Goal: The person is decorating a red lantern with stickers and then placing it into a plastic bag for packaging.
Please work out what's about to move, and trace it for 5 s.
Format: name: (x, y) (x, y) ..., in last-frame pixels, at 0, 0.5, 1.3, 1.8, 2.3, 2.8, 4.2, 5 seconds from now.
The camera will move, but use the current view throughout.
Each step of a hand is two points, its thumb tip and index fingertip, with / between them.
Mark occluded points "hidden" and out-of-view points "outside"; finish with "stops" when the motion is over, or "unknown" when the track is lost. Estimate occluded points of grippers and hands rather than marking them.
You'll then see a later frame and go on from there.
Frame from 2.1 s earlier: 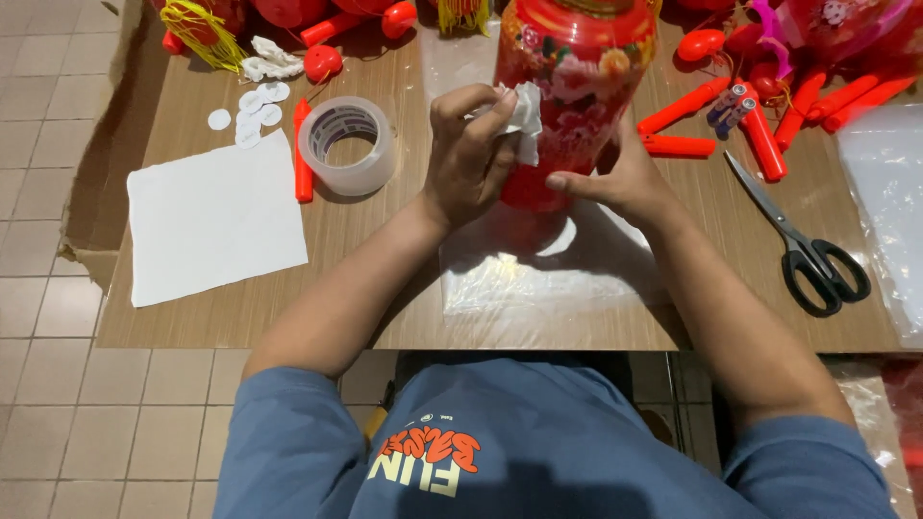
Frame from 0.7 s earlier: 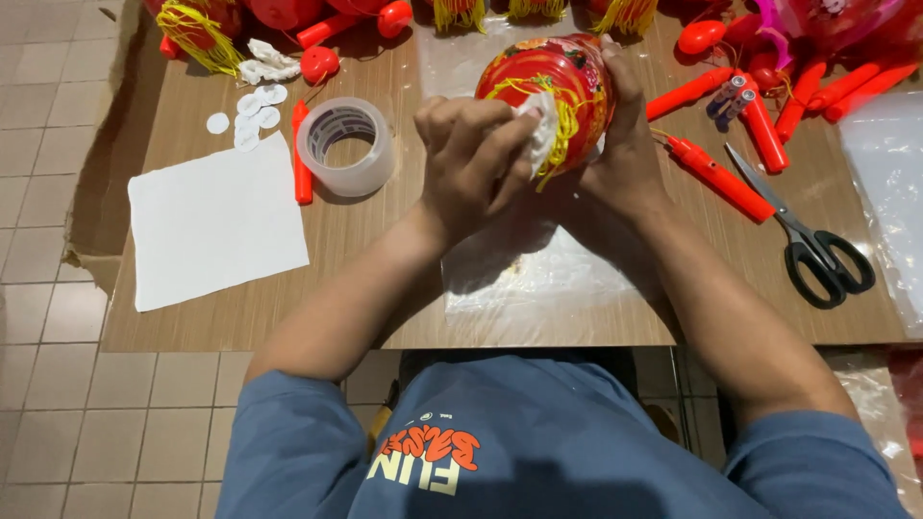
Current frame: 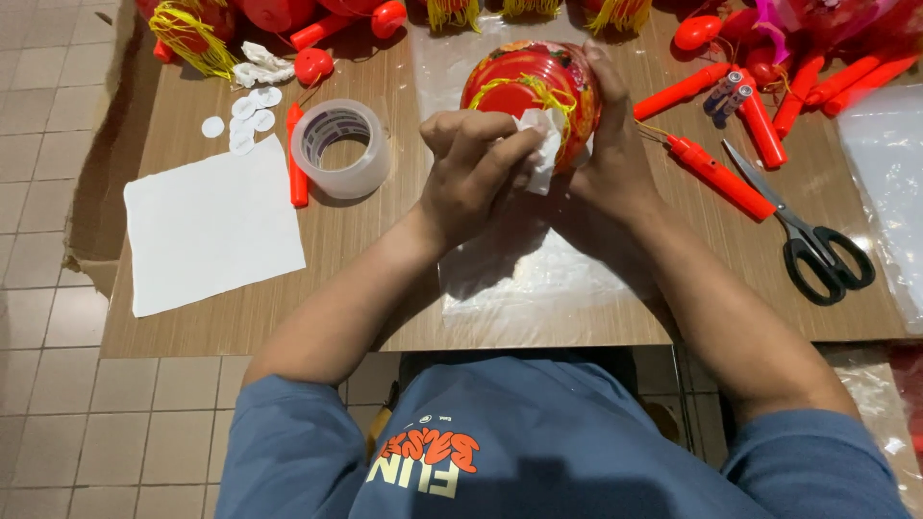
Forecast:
red lantern with yellow tassels: (531, 101) (543, 89) (531, 109) (520, 123) (551, 93) (547, 78) (505, 118) (571, 75)
crumpled white tissue: (542, 144) (523, 123) (488, 100) (467, 80) (499, 82) (543, 140) (438, 60) (518, 118)
left hand: (529, 165)/(534, 134) (519, 142)/(512, 127) (478, 108)/(478, 97) (472, 77)/(483, 62) (488, 112)/(491, 78) (534, 163)/(535, 142) (431, 54)/(438, 57) (511, 138)/(513, 115)
right hand: (526, 158)/(590, 60) (549, 137)/(604, 49) (548, 159)/(581, 64) (542, 173)/(570, 71) (540, 156)/(606, 70) (532, 158)/(592, 76) (553, 171)/(561, 68) (536, 154)/(607, 56)

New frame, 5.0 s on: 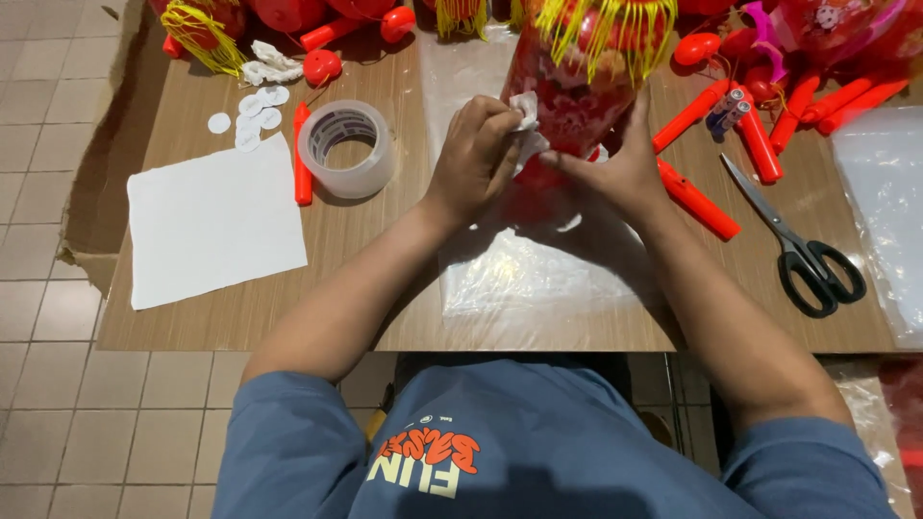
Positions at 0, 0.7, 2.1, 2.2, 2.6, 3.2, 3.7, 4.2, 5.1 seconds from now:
red lantern with yellow tassels: (580, 84) (517, 143) (507, 128) stops
crumpled white tissue: (526, 124) (535, 132) (527, 124) (503, 107) (551, 156) (549, 152) (537, 128) (539, 135) (540, 140)
left hand: (519, 143)/(522, 121) (522, 150)/(528, 126) (512, 132)/(517, 125) (489, 113)/(491, 101) (538, 163)/(542, 146) (545, 163)/(547, 141) (526, 131)/(533, 116) (533, 139)/(541, 128) (532, 139)/(541, 125)
right hand: (543, 159)/(614, 67) (560, 133)/(553, 100) (513, 219)/(550, 108) (513, 221)/(547, 108) (530, 208)/(561, 107) (524, 211)/(555, 106) (514, 217)/(552, 106) (518, 213)/(548, 110) (519, 210)/(553, 106)

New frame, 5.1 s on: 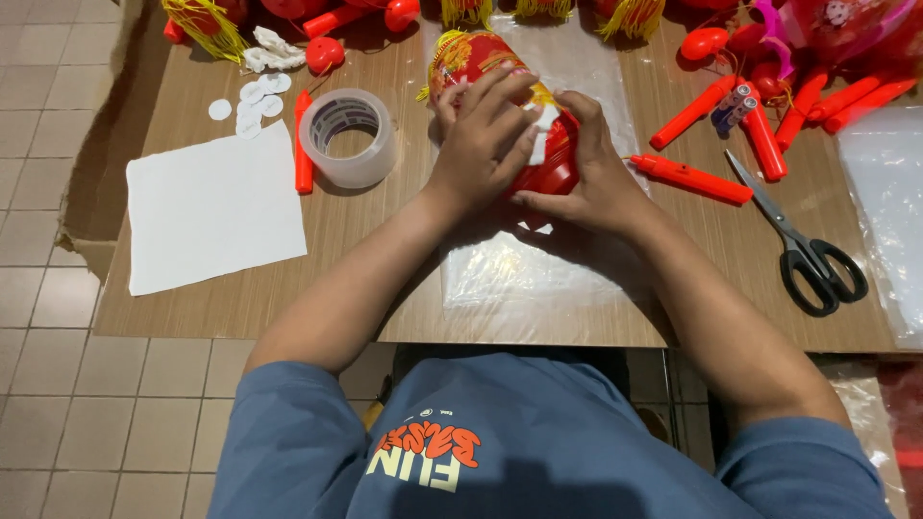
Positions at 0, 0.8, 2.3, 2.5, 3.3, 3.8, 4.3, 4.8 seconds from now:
red lantern with yellow tassels: (508, 114) (519, 113) (520, 108) (521, 106) (541, 126) (548, 131) (532, 111) (624, 84)
crumpled white tissue: (542, 133) (555, 130) (621, 72) stops
left hand: (534, 131)/(544, 117) (548, 148)/(552, 125) (529, 210)/(546, 107) (529, 205)/(545, 111) (545, 180)/(542, 136) (566, 216)/(510, 92) (534, 151)/(472, 45) (512, 133)/(488, 94)
right hand: (519, 202)/(556, 97) (541, 165)/(581, 82) (608, 171)/(616, 159) (614, 151)/(607, 153) (655, 93)/(647, 100) (609, 129)/(614, 108) (544, 184)/(572, 90) (658, 81)/(691, 21)

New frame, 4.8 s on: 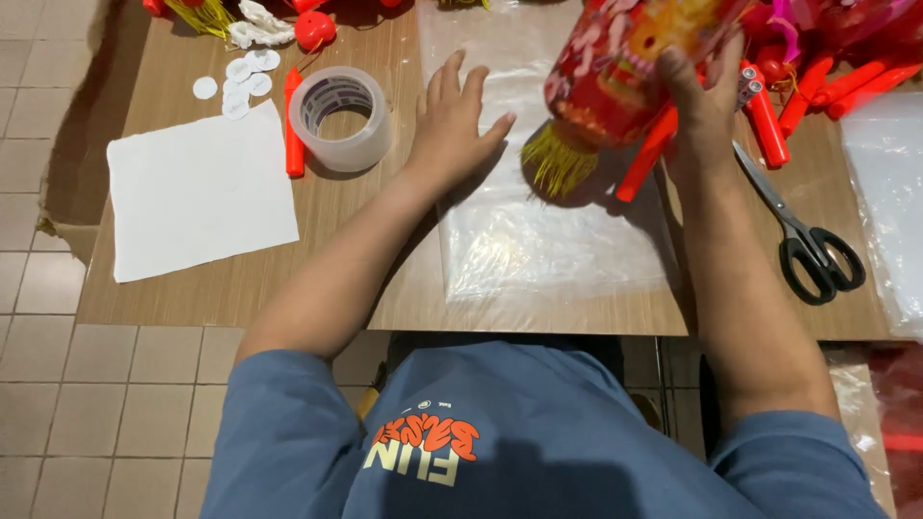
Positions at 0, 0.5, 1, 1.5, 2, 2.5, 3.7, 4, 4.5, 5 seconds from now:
red lantern with yellow tassels: (632, 65) (638, 65) (656, 52) (683, 53) (695, 41) (698, 41) (705, 55) (709, 52) (758, 31) (740, 33)
clear plastic bag: (541, 166) (554, 171) (552, 168) (661, 121) (654, 227) (599, 173) (566, 151) (548, 137) (525, 127) (538, 125)
left hand: (513, 116)/(487, 75) (473, 116)/(438, 45) (471, 61)/(464, 26) (439, 112)/(449, 133) (583, 309)/(582, 313) (479, 208)/(525, 207) (451, 106)/(434, 62) (429, 65)/(413, 19) (421, 77)/(391, 25) (518, 132)/(522, 92)
right hand: (668, 62)/outside (667, 51)/(710, 0) (699, 38)/outside (711, 38)/(786, 21) (723, 30)/(796, 26) (728, 28)/outside (728, 22)/(813, 3) (724, 25)/outside (730, 8)/outside (696, 29)/outside

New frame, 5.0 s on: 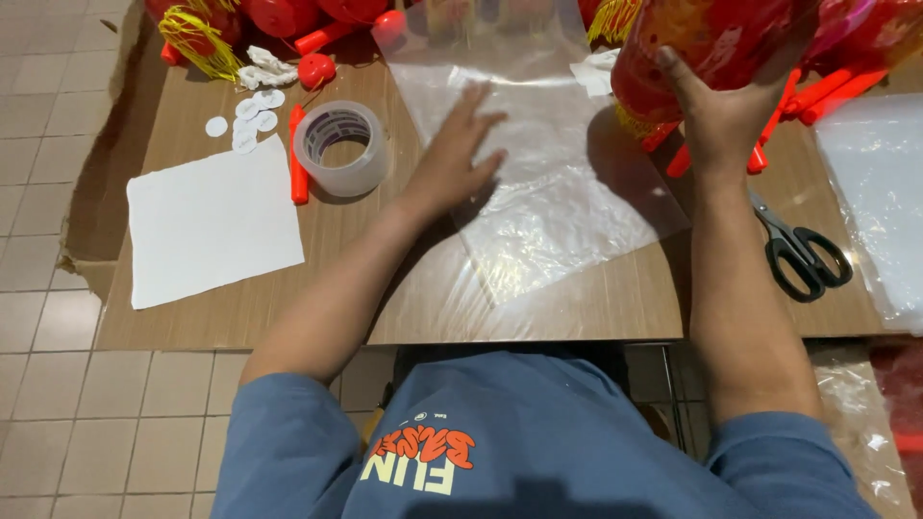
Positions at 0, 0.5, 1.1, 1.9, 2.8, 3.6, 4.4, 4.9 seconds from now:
red lantern with yellow tassels: (704, 52) (681, 60) (650, 243) (623, 267) (609, 253) (597, 223) (505, 108) (492, 111)
clear plastic bag: (526, 144) (517, 137) (505, 135) (522, 126) (522, 129) (535, 135) (566, 156) (549, 162)
left hand: (508, 152)/(510, 115) (557, 234)/(579, 210) (536, 170)/(564, 174) (561, 162)/(593, 137) (568, 171)/(608, 150) (635, 218)/(681, 196) (672, 239)/(721, 223) (607, 242)/(647, 230)
right hand: (664, 51)/outside (683, 58)/outside (690, 269)/(681, 195) (611, 260)/(620, 225) (596, 242)/(601, 212) (626, 219)/(626, 197) (528, 117)/(546, 41) (516, 56)/(532, 51)

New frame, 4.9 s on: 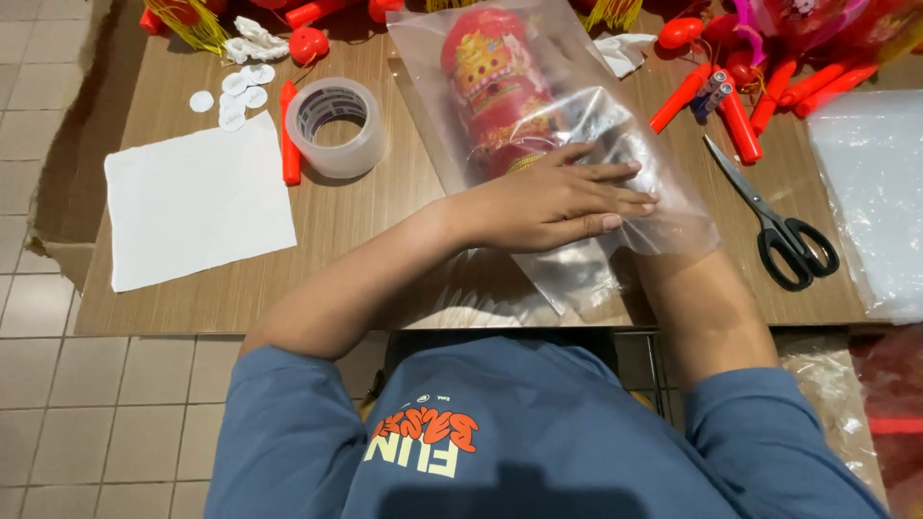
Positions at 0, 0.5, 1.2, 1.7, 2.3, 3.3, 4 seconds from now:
red lantern with yellow tassels: (499, 89) (503, 90) (497, 92) (495, 86) (515, 117) stops
clear plastic bag: (555, 144) (553, 151) (553, 159) (524, 163) (523, 167) (531, 133) (531, 130)
left hand: (613, 227)/(652, 215) (562, 270)/(605, 204) (505, 235)/(539, 187) (425, 215)/(459, 169) (410, 187)/(436, 180) (406, 202)/(434, 196) (408, 112)/(428, 127)
right hand: (524, 33)/(536, 30) (587, 255)/(583, 192) (674, 212)/(674, 187) (655, 250)/(635, 246) (626, 215)/(617, 206) (639, 209)/(615, 221) (674, 160)/(652, 169)

